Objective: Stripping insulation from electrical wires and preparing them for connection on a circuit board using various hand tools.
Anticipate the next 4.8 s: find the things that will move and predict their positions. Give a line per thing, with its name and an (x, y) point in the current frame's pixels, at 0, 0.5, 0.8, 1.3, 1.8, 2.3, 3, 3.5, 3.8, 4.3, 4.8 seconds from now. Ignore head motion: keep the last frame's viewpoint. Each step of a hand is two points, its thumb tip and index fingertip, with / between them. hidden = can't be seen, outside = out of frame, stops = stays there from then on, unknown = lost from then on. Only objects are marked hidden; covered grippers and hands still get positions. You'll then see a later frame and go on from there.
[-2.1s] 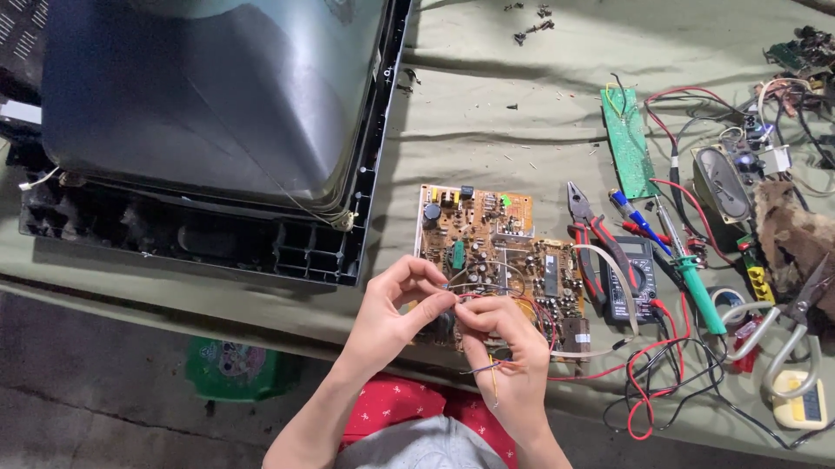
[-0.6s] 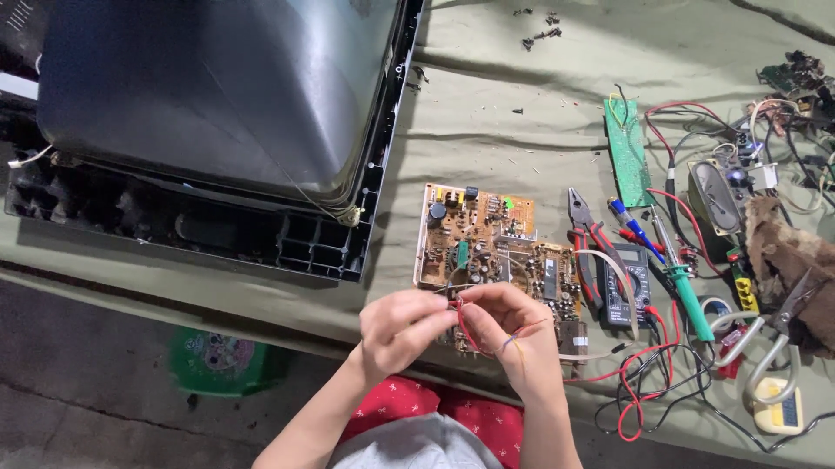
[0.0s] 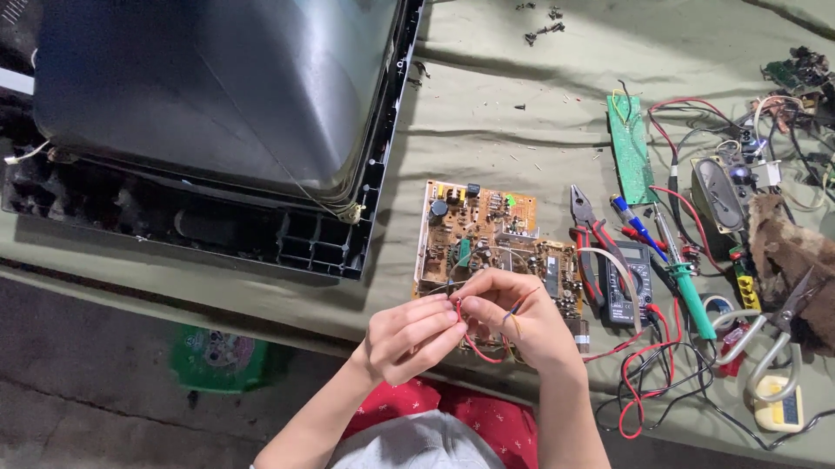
thick looped red wire: (470, 343) (465, 358) (464, 359) (466, 357) (468, 360) (471, 357) (464, 327) (465, 307) (464, 307) (465, 308) (469, 313)
left hand: (460, 331)/(462, 328) (449, 331)/(462, 327) (439, 333)/(460, 322) (451, 328)/(453, 322) (446, 330)/(456, 324) (454, 329)/(468, 322) (457, 304)/(453, 288) (453, 313)/(457, 298) stops
right hand: (464, 302)/(459, 303) (459, 306)/(455, 304) (461, 300)/(454, 294) (479, 306)/(461, 300) (465, 307)/(460, 304) (464, 306)/(461, 300) (451, 338)/(467, 296) (476, 319)/(466, 297) (474, 323)/(464, 299) stops

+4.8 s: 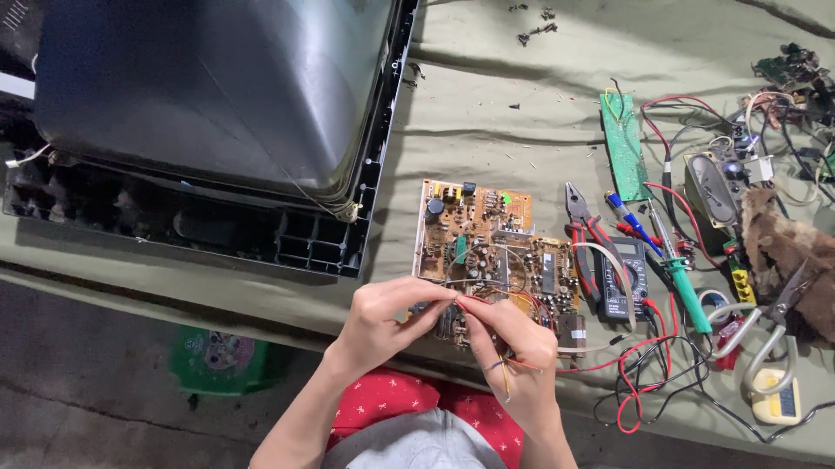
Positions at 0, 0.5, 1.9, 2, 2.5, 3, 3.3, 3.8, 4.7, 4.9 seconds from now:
left hand: (446, 306)/(453, 294) (448, 311)/(448, 296) (443, 307)/(448, 303) (442, 305)/(450, 305) (444, 289)/(445, 303) (439, 323)/(447, 311) (442, 321)/(448, 309) (443, 321)/(449, 309) (439, 318)/(447, 309) (445, 313)/(442, 294)

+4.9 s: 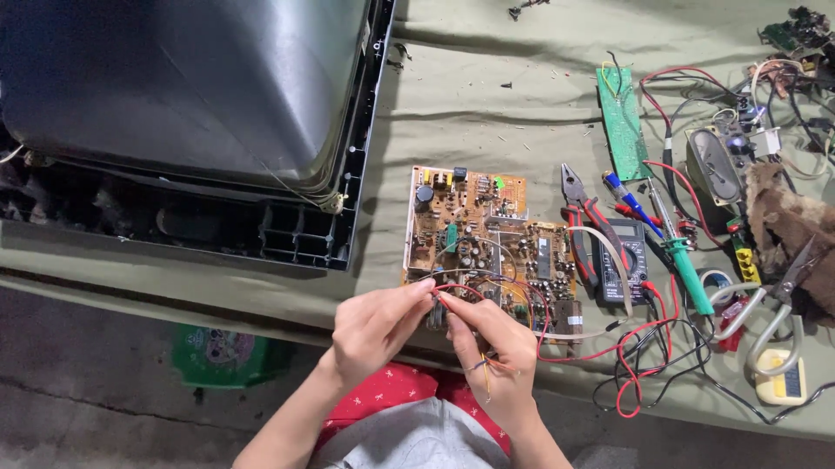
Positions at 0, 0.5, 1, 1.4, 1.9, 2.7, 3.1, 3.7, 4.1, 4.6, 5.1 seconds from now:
large brown circuit board: (488, 253) (488, 253) (488, 253) (490, 256) (494, 255) (441, 236) (440, 221) stops
thick looped red wire: (455, 287) (461, 287) (466, 315) (447, 318) (446, 305) (545, 324) (555, 246) (551, 244) (551, 244) (561, 239) (540, 220)
red and black pliers: (583, 215) (583, 215) (583, 215) (583, 215) (583, 215) (583, 215) (583, 215) (584, 201) (621, 222) (585, 340) (567, 326)
left hand: (428, 304)/(423, 285) (436, 308)/(440, 298) (454, 303)/(467, 286) (432, 296)/(453, 288) (455, 270)/(463, 274) (514, 313)/(540, 306) (540, 267)/(555, 259) (483, 272)/(497, 268) (477, 265)/(491, 264) (546, 264)/(576, 247) (546, 253)/(576, 221)
right hand: (452, 318)/(441, 297) (458, 322)/(447, 301) (468, 357)/(508, 309) (493, 328)/(495, 313) (513, 313)/(511, 310) (538, 268)/(541, 262) (617, 297)/(640, 229) (573, 244)/(609, 217) (621, 251)/(630, 239) (621, 382)/(573, 332) (586, 361)/(569, 368)

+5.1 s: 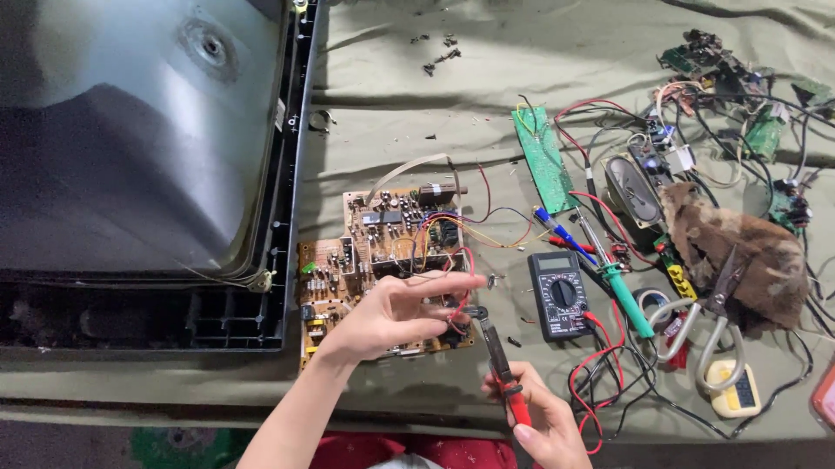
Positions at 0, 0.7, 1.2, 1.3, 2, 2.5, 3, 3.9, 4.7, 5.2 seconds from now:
red and black pliers: (506, 378) (484, 356) (497, 345) (497, 343) (494, 332) (497, 335) (487, 332) (492, 351) (485, 359) (493, 356)
left hand: (451, 327)/(476, 290) (445, 301)/(471, 269) (447, 314)/(469, 276) (447, 320)/(467, 274) (444, 316)/(470, 274) (446, 318)/(471, 274) (446, 315)/(471, 271) (449, 319)/(462, 266) (453, 310)/(455, 269) (453, 313)/(460, 268)
right hand: (516, 422)/(508, 427) (501, 394)/(510, 393) (511, 385)/(515, 381) (510, 380)/(516, 378) (510, 361)/(511, 347) (512, 355)/(508, 345) (495, 356)/(503, 360) (500, 388)/(503, 384) (486, 396)/(485, 384) (499, 386)/(499, 374)

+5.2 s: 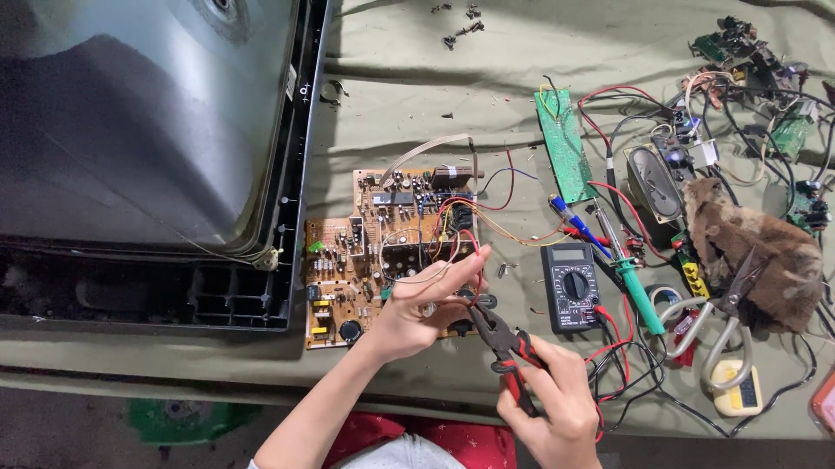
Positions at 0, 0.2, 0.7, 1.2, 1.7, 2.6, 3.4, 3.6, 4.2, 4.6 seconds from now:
red and black pliers: (509, 349) (514, 344) (528, 343) (584, 386) (536, 380) (527, 342) (518, 341) (517, 339) (518, 337) (524, 352)
left hand: (470, 303)/(484, 258) (474, 308)/(489, 258) (475, 311)/(492, 256) (472, 317)/(493, 262) (461, 321)/(491, 263) (481, 320)/(491, 263) (470, 315)/(489, 263) (472, 316)/(488, 262) (467, 319)/(489, 259) (473, 320)/(494, 271)
right hand: (512, 379)/(513, 367) (520, 368)/(523, 361) (525, 365)/(534, 352) (565, 413)/(552, 406) (532, 396)/(515, 375) (546, 379)/(530, 363) (551, 371)/(519, 354) (548, 366)/(526, 346) (537, 357)/(547, 310) (532, 347)/(535, 310)

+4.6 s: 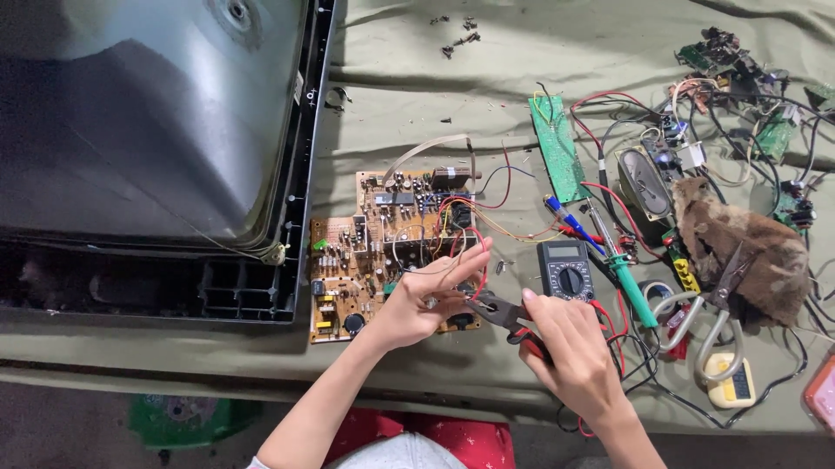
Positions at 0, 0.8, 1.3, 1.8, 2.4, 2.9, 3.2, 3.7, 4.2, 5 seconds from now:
red and black pliers: (517, 322) (527, 338) (520, 326) (516, 283) (518, 296) stops
long green circuit board: (558, 150) (558, 150) (558, 150) (558, 150) (560, 148) (558, 144) (561, 145) (560, 146) (561, 147) (588, 148)
left hand: (471, 307)/(490, 258) (467, 308)/(495, 259) (478, 302)/(471, 285) (482, 301)/(479, 301) (577, 467)/(578, 415) (617, 449)/(576, 397) outside outside/(577, 466) (507, 389)/(512, 385) (495, 289)/(507, 295)
right hand: (527, 332)/(529, 296) (539, 374)/(542, 297) (505, 355)/(547, 313) (500, 297)/(528, 279) (555, 181)/(567, 176) (546, 180)/(543, 184) (536, 182)/(548, 174) (528, 181)/(549, 172) (542, 200)/(546, 191) (510, 332)/(500, 311)

